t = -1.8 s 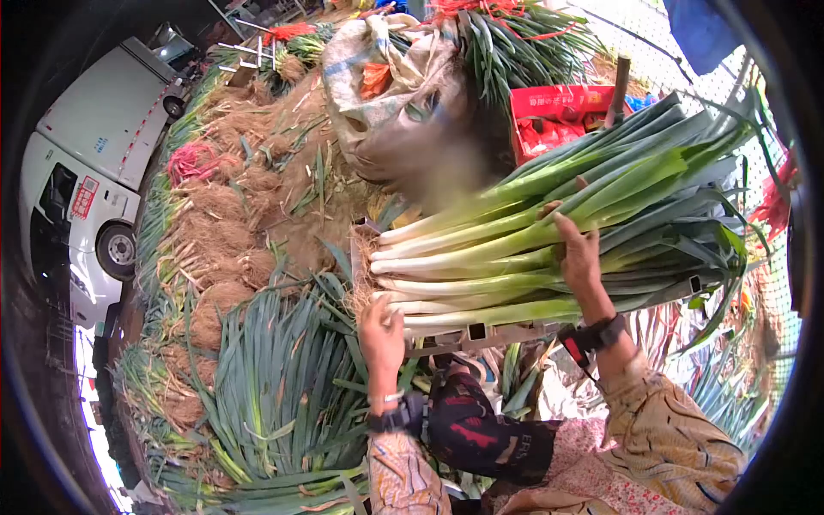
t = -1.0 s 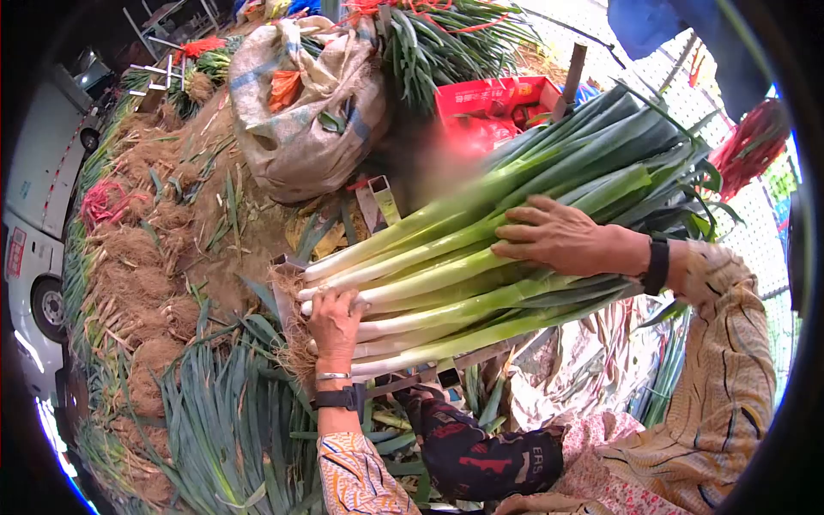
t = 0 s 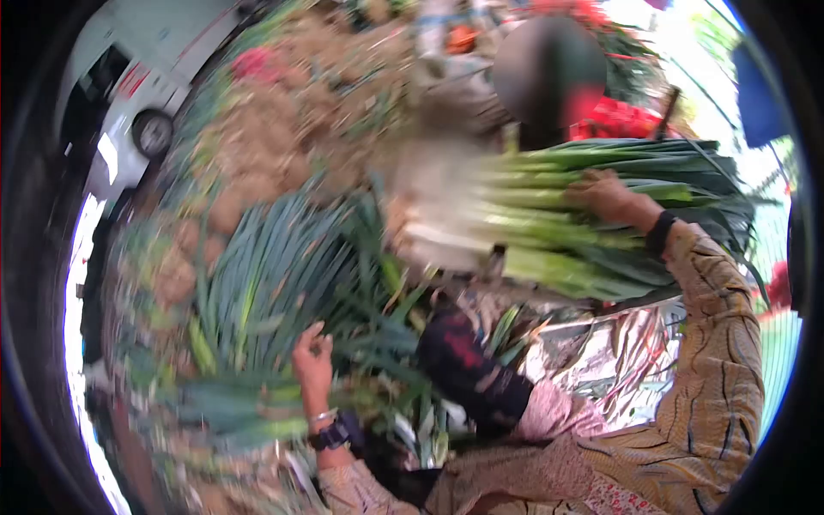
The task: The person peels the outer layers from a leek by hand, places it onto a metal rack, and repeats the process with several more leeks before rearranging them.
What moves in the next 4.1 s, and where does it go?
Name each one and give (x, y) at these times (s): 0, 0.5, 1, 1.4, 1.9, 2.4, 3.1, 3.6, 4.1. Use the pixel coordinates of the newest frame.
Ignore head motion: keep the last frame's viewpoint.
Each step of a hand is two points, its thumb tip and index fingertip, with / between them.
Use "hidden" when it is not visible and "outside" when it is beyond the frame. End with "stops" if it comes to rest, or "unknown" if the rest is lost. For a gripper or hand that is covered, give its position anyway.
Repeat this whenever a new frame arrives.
leek with broad blue-green leaves: hidden hidden (252, 398) (252, 398) (267, 424) (243, 406) (287, 325) (312, 311) (298, 304)
left hand: (326, 335)/(319, 325) (367, 423)/(365, 417) (352, 353)/(328, 351) (372, 394)/(356, 394) (324, 413)/(326, 412) (327, 372)/(315, 368) (315, 388)/(326, 373) (337, 399)/(314, 385) (332, 343)/(319, 343)
right hand: (588, 211)/(568, 195) (295, 408)/(271, 379) (287, 359)/(282, 350) (291, 360)/(288, 352) (284, 367)/(276, 360) (271, 383)/(271, 359) (280, 329)/(272, 309) (292, 285)/(283, 272) (302, 255)/(280, 261)

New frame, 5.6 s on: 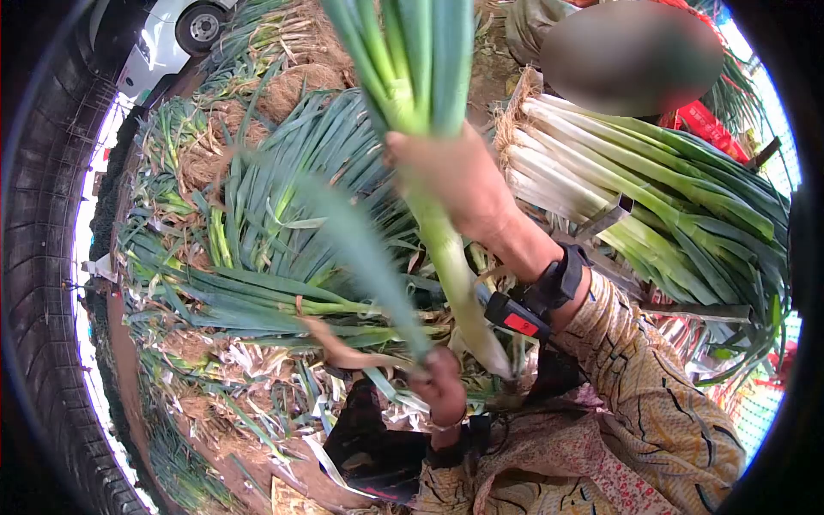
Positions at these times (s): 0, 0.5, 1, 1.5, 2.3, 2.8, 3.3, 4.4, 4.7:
leek with broad blue-green leaves: (427, 193) (467, 162) (453, 161) (386, 194) (491, 160) (499, 168) (526, 162) (386, 201) (397, 225)
left hand: (434, 352)/(444, 357) (443, 249)/(392, 219) (439, 225)/(424, 227) (396, 247)/(392, 239) (339, 494)/(306, 491) (405, 385)/(365, 351) (468, 392)/(456, 364) outside/(399, 502) (395, 453)/(342, 429)
right hand: (394, 142)/(399, 123) (476, 118)/(457, 93) (433, 136)/(437, 94) (392, 196)/(385, 128) (497, 81)/(490, 84) (516, 77)/(512, 73) (551, 57)/(537, 66) (353, 152)/(359, 155) (369, 255)/(358, 227)

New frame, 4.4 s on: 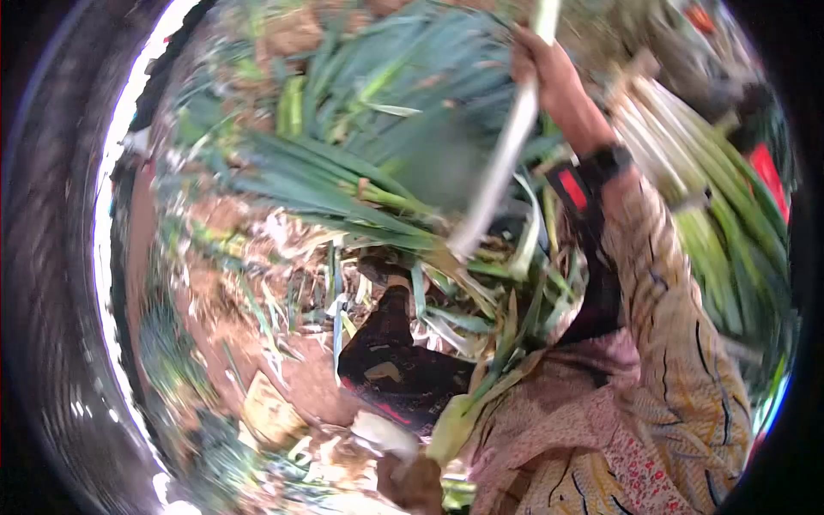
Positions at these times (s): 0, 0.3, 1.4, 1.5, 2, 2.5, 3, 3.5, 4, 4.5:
leek with broad blue-green leaves: (530, 90) (561, 102) outside outside outside hidden hidden hidden hidden hidden
leek with a curved stalk and bushy roots: hidden hidden hidden hidden hidden hidden (390, 220) (390, 220) (401, 225) (417, 164)
left hand: (443, 437)/(434, 418) (470, 350)/(424, 304) outside outside outside (239, 414)/(231, 396) (445, 232)/(416, 251) (502, 220)/(475, 219) (435, 221)/(420, 230) (465, 177)/(456, 173)
right hand: (516, 36)/(519, 42) (521, 121)/(513, 95) (347, 490)/(331, 487) (350, 484)/(343, 482) (383, 235)/(380, 232) (445, 182)/(439, 178) (570, 108)/(566, 111) (550, 120)/(540, 121) (539, 118)/(531, 119) (518, 121)/(512, 118)

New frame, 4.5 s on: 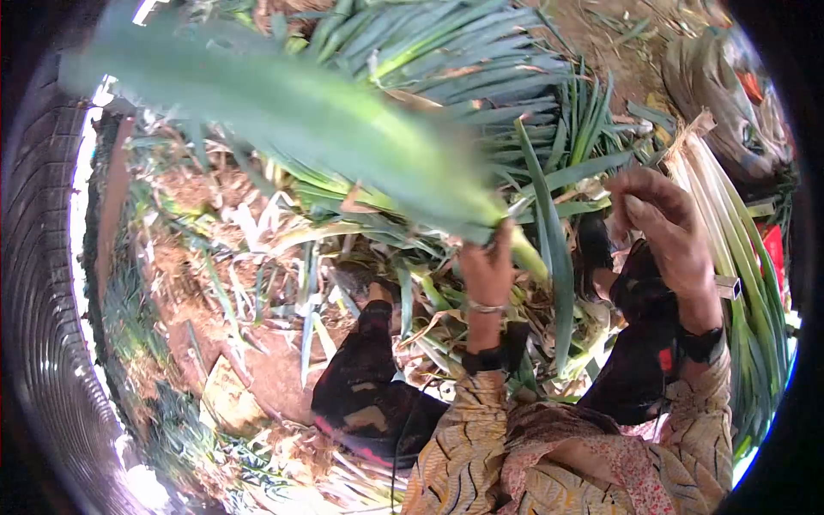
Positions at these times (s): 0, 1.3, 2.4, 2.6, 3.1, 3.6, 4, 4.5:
leek with a curved stalk and bushy roots: (457, 203) (777, 256) (710, 182) (706, 180) (751, 216) (750, 230) (749, 243) (730, 179)
left hand: (507, 223)/(494, 210) (671, 268)/(659, 251) (647, 277)/(632, 254) (648, 278)/(627, 257) (617, 434)/(611, 427) unknown
right hand: (630, 203)/(612, 185) (717, 252)/(707, 196) (710, 182)/(707, 163) (714, 178)/(706, 161) (734, 151)/(726, 149) unknown

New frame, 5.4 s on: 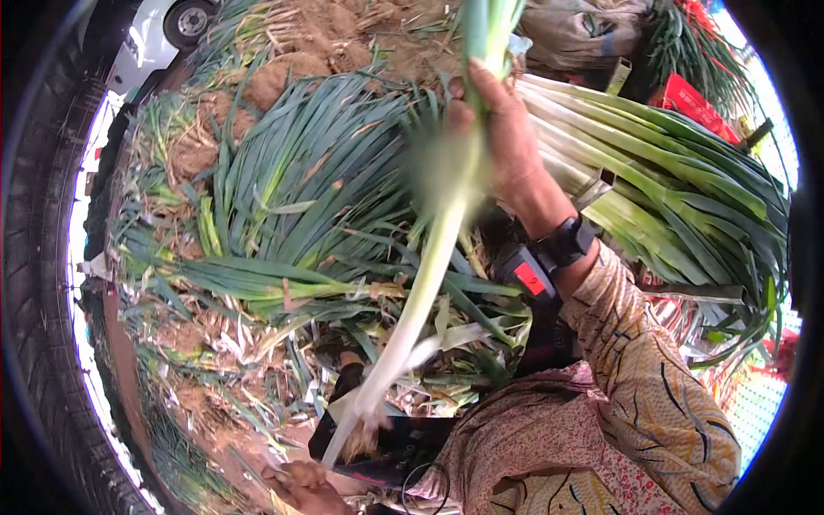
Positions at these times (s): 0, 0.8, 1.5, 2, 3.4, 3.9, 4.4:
leek with a curved stalk and bushy roots: (466, 161) (445, 183) (691, 179) (730, 223) (769, 251) (666, 189) (685, 201)
left hand: (291, 477)/(276, 461) (390, 461)/(383, 442) (415, 393)/(379, 371) (403, 370)/(392, 362) (271, 453)/(264, 441) (705, 439)/(704, 410) (686, 447)/(696, 407)
right hand: (474, 68)/(473, 74) (430, 76)/(436, 82) (710, 32)/(694, 23) (760, 115)/(739, 86) unknown

